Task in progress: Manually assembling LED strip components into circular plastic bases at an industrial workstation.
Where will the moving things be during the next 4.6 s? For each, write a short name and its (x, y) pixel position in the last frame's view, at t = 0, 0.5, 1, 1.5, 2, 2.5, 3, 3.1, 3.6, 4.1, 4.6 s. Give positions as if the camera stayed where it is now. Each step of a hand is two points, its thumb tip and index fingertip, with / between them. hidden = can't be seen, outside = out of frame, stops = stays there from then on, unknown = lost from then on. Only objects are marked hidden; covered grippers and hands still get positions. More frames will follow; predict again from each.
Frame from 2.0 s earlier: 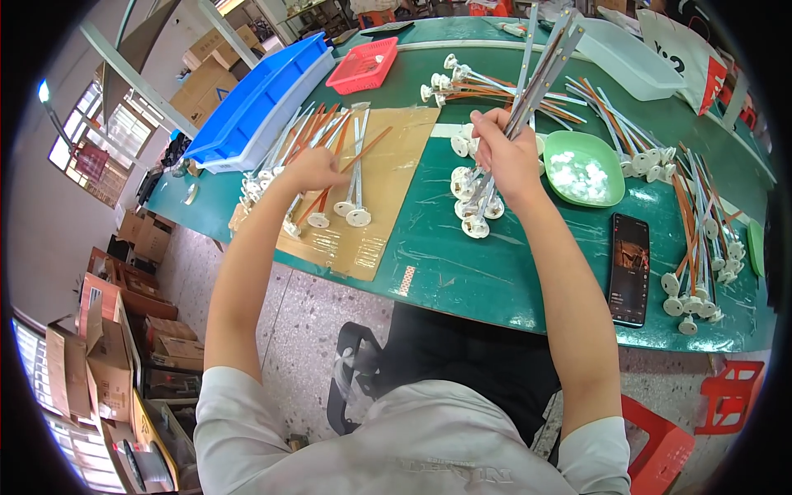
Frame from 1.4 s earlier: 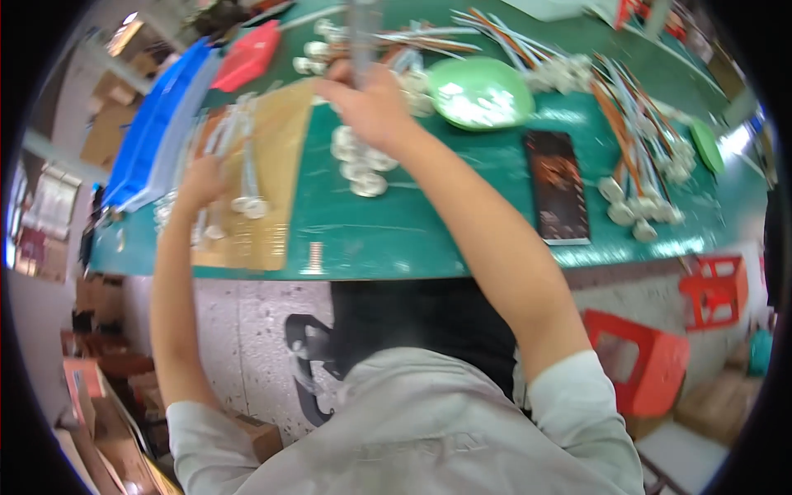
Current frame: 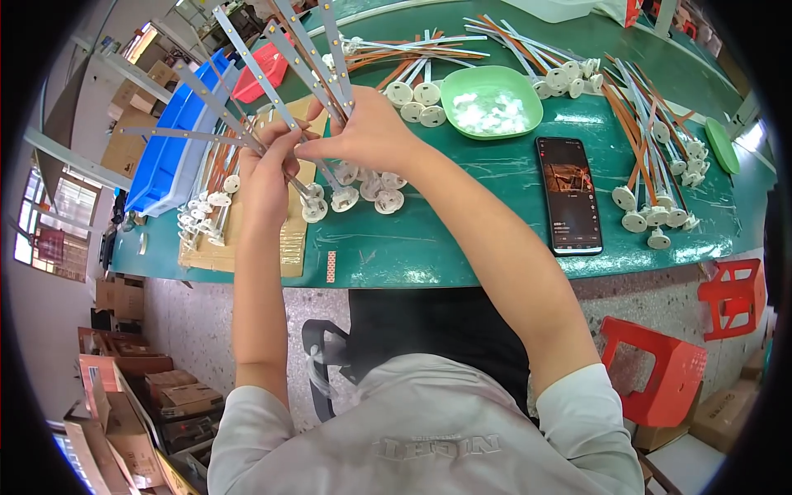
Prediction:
large bundle of LED strips with white round bases: (343, 118) (339, 119) (353, 107) (313, 143) (308, 162) (307, 156) (335, 148) (334, 149) (323, 156) (331, 185) (364, 163)
small bunch of LED strips with white round bases: (257, 146) (256, 157) (266, 143) (291, 140) hidden hidden hidden hidden hidden hidden hidden
left hand: (294, 130)/(303, 125) (269, 125)/(276, 149) (263, 113)/(287, 112) (322, 107)/(304, 67) (300, 93)/(301, 72) (248, 187)/(225, 154) (302, 214)/(298, 223) (314, 220)/(311, 229) (312, 213)/(308, 221) (308, 213)/(305, 219) (262, 230)/(269, 238)
right hand: (301, 155)/(318, 124) (298, 156)/(314, 119) (313, 111)/(321, 117) (296, 166)/(303, 115) (283, 205)/(287, 142) (283, 168)/(288, 148) (299, 160)/(317, 168) (301, 163)/(320, 169) (292, 164)/(312, 167) (351, 195)/(356, 189) (382, 174)/(383, 169)

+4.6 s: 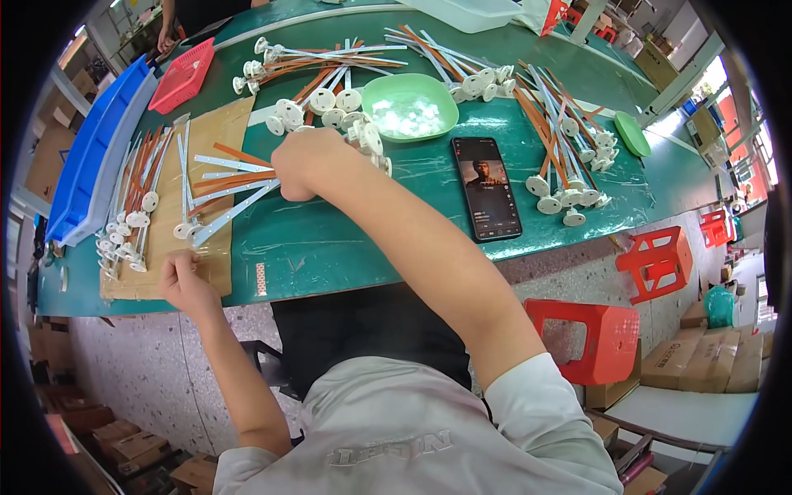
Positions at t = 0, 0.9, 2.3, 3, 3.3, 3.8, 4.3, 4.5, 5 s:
left hand: (184, 250)/(191, 258) (200, 237)/(205, 257) (207, 247)/(213, 261) (213, 243)/(218, 254) (215, 243)/(219, 252) (211, 243)/(217, 251) (119, 199)/(111, 182) (127, 204)/(129, 192) (126, 198)/(120, 200)
right hand: (302, 181)/(302, 176) (295, 253)/(303, 241) (387, 257)/(397, 263) (390, 255)/(400, 264) (389, 250)/(398, 256) (385, 248)/(399, 256) (384, 247)/(399, 256) (384, 248)/(399, 258) (380, 252)/(395, 262)

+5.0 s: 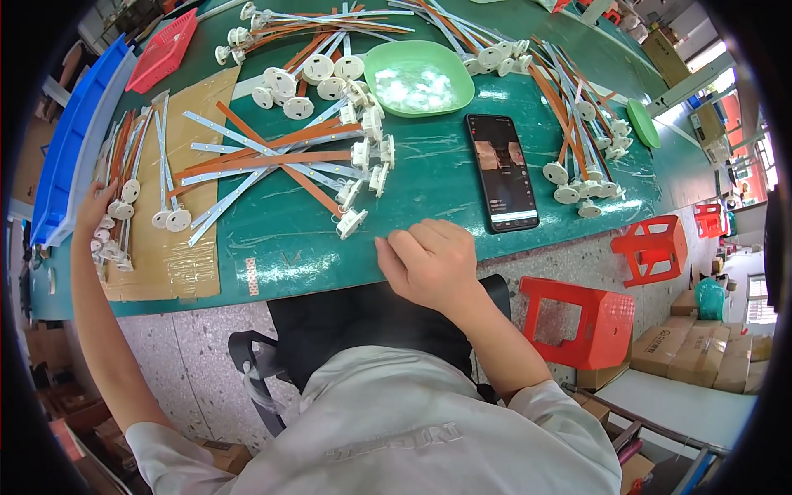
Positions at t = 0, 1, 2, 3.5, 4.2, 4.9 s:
bundle of white and orange LED strips with round bases: hidden (119, 183) (105, 180) (130, 158) (111, 171) (108, 173)
left hand: (109, 184)/(103, 186) (118, 177)/(110, 171) (108, 169)/(101, 170) (138, 155)/(130, 146) (121, 175)/(116, 175) (117, 144)/(122, 153)
right hand: (386, 240)/(404, 252) (392, 240)/(411, 254) (402, 232)/(410, 240) (392, 235)/(403, 240) (383, 238)/(397, 242) (398, 231)/(407, 235)

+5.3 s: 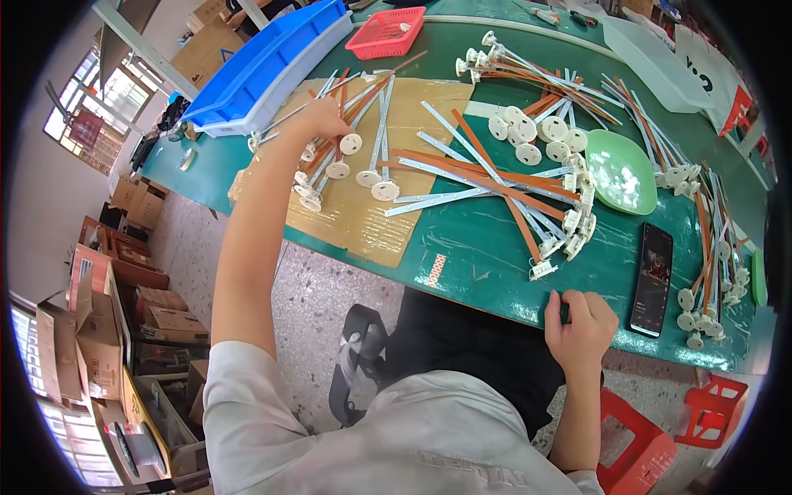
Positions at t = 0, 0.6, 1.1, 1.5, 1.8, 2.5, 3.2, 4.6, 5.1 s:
bundle of white and orange LED strips with round bases: (324, 114) (313, 110) (307, 111) (307, 109) (302, 106) (284, 88) (283, 64) (614, 303) (613, 307)
left hand: (350, 134)/(328, 128) (327, 121)/(319, 121) (313, 128)/(303, 121) (313, 125)/(303, 122) (318, 118)/(302, 123) (297, 70)/(306, 91) (308, 16)/(296, 51) (313, 123)/(297, 127) (304, 109)/(295, 107)
right hand: (559, 295)/(568, 306) (559, 293)/(569, 305) (560, 294)/(569, 307) (559, 295)/(567, 303) (560, 292)/(567, 299) (557, 292)/(567, 301) (564, 291)/(572, 298) (602, 311)/(589, 340) (597, 320)/(588, 343)

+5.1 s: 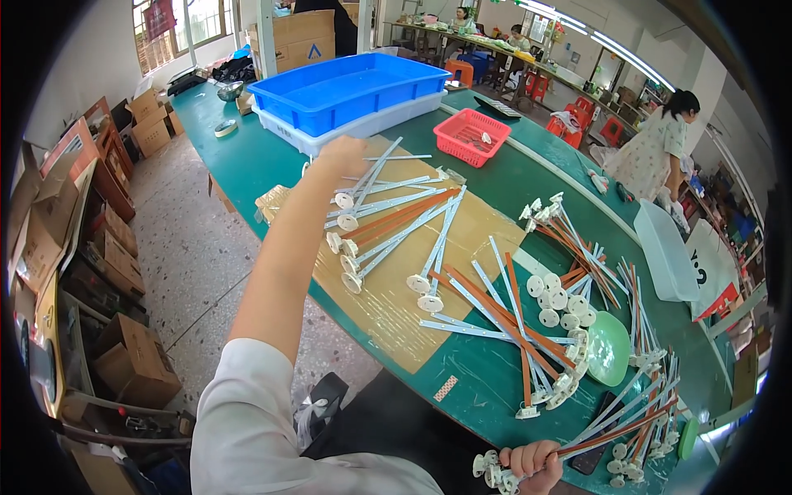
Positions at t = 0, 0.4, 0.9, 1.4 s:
left hand: (368, 165)/(359, 156) (347, 175)/(344, 166) (347, 177)/(345, 177) (354, 153)/(354, 148)

